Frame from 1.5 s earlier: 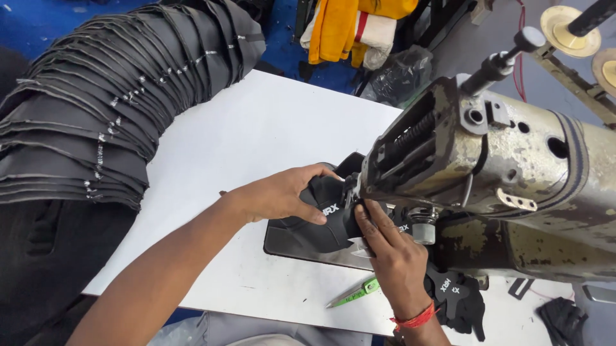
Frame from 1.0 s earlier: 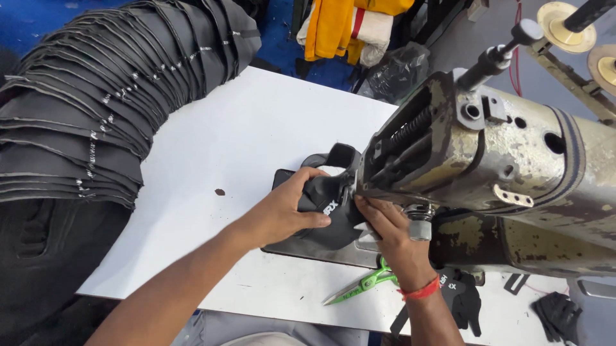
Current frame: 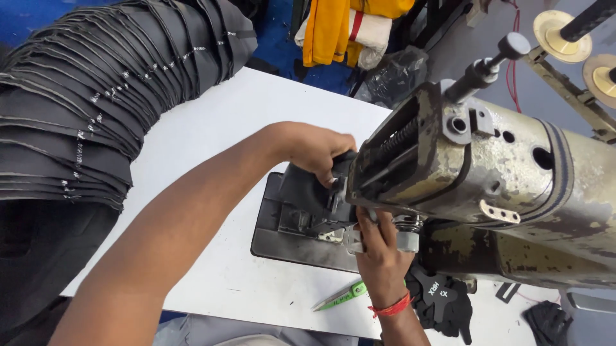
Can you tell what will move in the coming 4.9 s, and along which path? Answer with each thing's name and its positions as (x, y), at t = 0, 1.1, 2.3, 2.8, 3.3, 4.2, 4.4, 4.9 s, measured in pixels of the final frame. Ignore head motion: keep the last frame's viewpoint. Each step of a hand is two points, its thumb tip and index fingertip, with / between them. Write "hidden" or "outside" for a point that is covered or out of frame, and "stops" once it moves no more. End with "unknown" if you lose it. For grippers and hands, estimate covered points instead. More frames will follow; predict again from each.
black shoe upper: (313, 192) (326, 180) (318, 168) stops
black shoe upper: (43, 255) (43, 255) (29, 254) (15, 274) (224, 252) (294, 294) (331, 318) (340, 308)
black HRX heel patch with strap: hidden hidden hidden (395, 251) (400, 266) (403, 333) outside (391, 334)
small green-handled thread snips: hidden (335, 313) (414, 254) (420, 274) (413, 283) outside outside outside
left hand: (329, 188)/(350, 159) (324, 130)/(316, 154) outside outside (240, 290)/(231, 246) (289, 333)/(290, 311) outside/(346, 330) (350, 331)/(340, 280)
right hand: (365, 224)/(359, 209) (346, 321)/(339, 295) (403, 249)/(411, 242) (395, 265)/(405, 262) (393, 280)/(403, 265) (397, 338)/(391, 335) outside (407, 335)/(406, 325)

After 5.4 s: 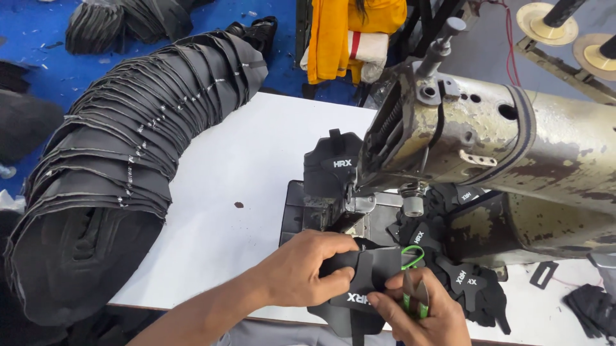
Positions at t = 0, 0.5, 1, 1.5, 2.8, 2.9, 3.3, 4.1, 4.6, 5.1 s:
black shoe upper: (354, 288) (357, 295) (358, 296) (351, 287) (335, 220) (336, 218) (339, 219) (337, 217) (342, 210) (340, 215)
black HRX heel patch with strap: (362, 286) (361, 295) (359, 292) (353, 282) (341, 212) (341, 210) (342, 209) (342, 207) (344, 196) (342, 195)
small green-handled thread snips: (415, 296) (432, 303) (405, 269) (403, 262) hidden hidden hidden hidden hidden hidden
left hand: (349, 275)/(351, 266) (364, 280)/(356, 270) (362, 277)/(353, 268) (352, 263)/(346, 259) (338, 197)/(334, 202) (339, 196)/(336, 200) (340, 208)/(337, 201) (336, 206)/(338, 199) (336, 192)/(343, 180) (317, 176)/(314, 151)
right hand: (374, 298)/(392, 289) (389, 293)/(401, 285) (375, 292)/(398, 260) (363, 281)/(390, 254) (347, 214)/(361, 185) (347, 212)/(360, 187) (352, 212)/(367, 195) (364, 209)/(365, 193) (360, 206)/(363, 190) (395, 220)/(358, 206)

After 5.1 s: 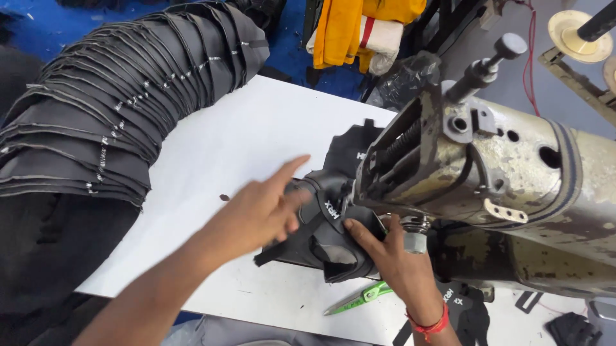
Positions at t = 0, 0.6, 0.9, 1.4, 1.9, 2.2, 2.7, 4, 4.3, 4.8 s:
black shoe upper: (349, 152) (349, 152) (349, 152) (349, 152) (349, 152) (349, 152) (349, 152) (349, 152) (349, 152) (272, 183)
black shoe upper: (332, 229) (331, 234) (336, 233) (337, 222) (330, 207) (327, 205) (329, 203) (336, 231) stops
black HRX heel patch with strap: (336, 207) (333, 209) (334, 203) (333, 194) (326, 191) (324, 192) (325, 187) (322, 209) (322, 208) (325, 224)
left hand: (311, 191)/(310, 161) (333, 221)/(322, 179) (332, 216)/(325, 173) (332, 208)/(332, 173) (325, 204)/(309, 173) (323, 208)/(304, 175) (322, 201)/(311, 167) (332, 219)/(323, 212) (333, 219)/(322, 212) (299, 240)/(300, 263)
right hand: (389, 239)/(352, 221) (372, 240)/(363, 220) (360, 228)/(374, 217) (370, 233)/(360, 212) (374, 201)/(373, 188) (374, 197)/(375, 184) (382, 196)/(386, 184) (387, 212)/(388, 197) (388, 214)/(391, 197) (417, 240)/(407, 236)

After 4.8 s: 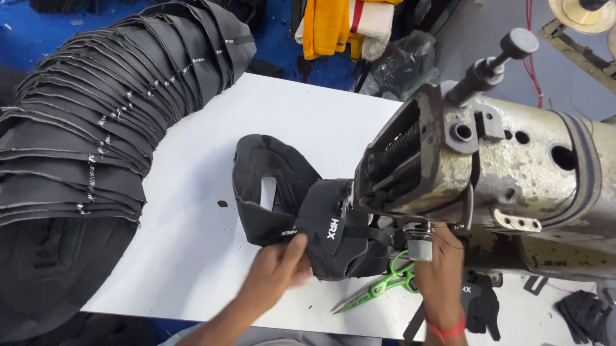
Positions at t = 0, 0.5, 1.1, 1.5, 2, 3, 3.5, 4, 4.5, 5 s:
black shoe upper: (269, 190) (251, 191) (223, 180) (249, 83) hidden hidden hidden hidden hidden hidden
black shoe upper: (339, 231) (330, 232) (325, 217) (325, 217) (343, 232) (334, 232) stops
small green-handled thread snips: hidden (369, 268) (350, 263) (337, 259) (419, 246) (392, 225) (394, 225) (393, 224) (395, 227) (397, 230)
left hand: (302, 242)/(304, 264) (272, 217)/(249, 218) (270, 230)/(261, 225) (252, 178)/(223, 155) (324, 246)/(331, 203) (327, 212)/(314, 219) (322, 215)/(316, 217) (334, 223)/(326, 209) (337, 224)/(326, 211) (333, 225)/(330, 214)
right hand: (422, 232)/(412, 228) (340, 260)/(362, 236) (298, 226)/(320, 223) (311, 255)/(336, 244) (401, 242)/(400, 223) (359, 234)/(374, 238) (360, 229)/(373, 238) (359, 230)/(373, 236) (387, 224)/(379, 220) (365, 230)/(367, 225)

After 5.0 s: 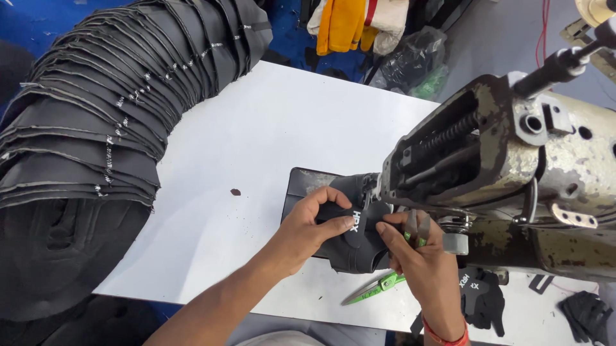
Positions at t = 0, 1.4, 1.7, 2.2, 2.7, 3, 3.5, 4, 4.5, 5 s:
black shoe upper: (354, 226) (358, 226) (357, 225) (359, 225) (355, 223) (353, 222) (357, 217) (362, 212) stops
black HRX heel patch with strap: (354, 219) (356, 219) (355, 218) (355, 217) (355, 216) (354, 215) (357, 210) (360, 200) stops
small green-handled thread snips: (416, 229) (425, 228) (423, 226) (421, 227) (418, 227) (415, 234) (417, 224) (419, 222) (386, 277) (385, 281)
left hand: (352, 221)/(348, 210) (357, 222)/(350, 208) (357, 222)/(350, 208) (357, 221)/(349, 206) (356, 221)/(350, 203) (354, 221)/(349, 203) (357, 214)/(352, 196) (360, 208)/(353, 188) (357, 216)/(353, 187) (359, 218)/(356, 184)
right hand: (383, 228)/(384, 223) (392, 223)/(390, 217) (391, 225)/(388, 216) (410, 215)/(402, 220) (386, 225)/(389, 214) (381, 228)/(384, 210) (386, 218)/(381, 211) (391, 214)/(387, 217) (355, 262)/(389, 230) (353, 260)/(384, 232)

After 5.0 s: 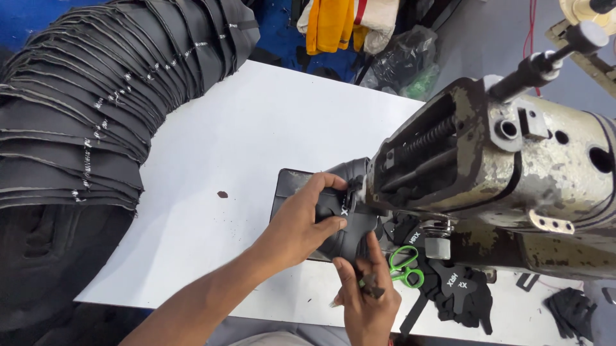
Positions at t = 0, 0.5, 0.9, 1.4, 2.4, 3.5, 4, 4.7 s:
black shoe upper: (345, 213) (342, 198) (341, 196) (337, 194) (335, 193) (327, 218) (325, 220) (329, 224)
black HRX heel patch with strap: (344, 204) (342, 191) (342, 190) (338, 184) (338, 184) (328, 208) (337, 197) (331, 204)
small green-handled thread snips: (372, 284) (366, 271) (360, 270) (374, 256) (377, 252) (366, 274) (363, 280) (373, 261)
left hand: (343, 222)/(340, 187) (343, 213)/(340, 177) (339, 212)/(343, 177) (337, 207)/(335, 173) (334, 203)/(335, 171) (335, 200)/(333, 169) (332, 222)/(339, 192) (336, 227)/(342, 190)
right hand: (339, 264)/(370, 235) (343, 249)/(366, 223) (341, 250)/(360, 222) (352, 239)/(364, 208) (356, 235)/(366, 205) (355, 255)/(356, 226) (355, 253)/(357, 229) (371, 238)/(361, 214)

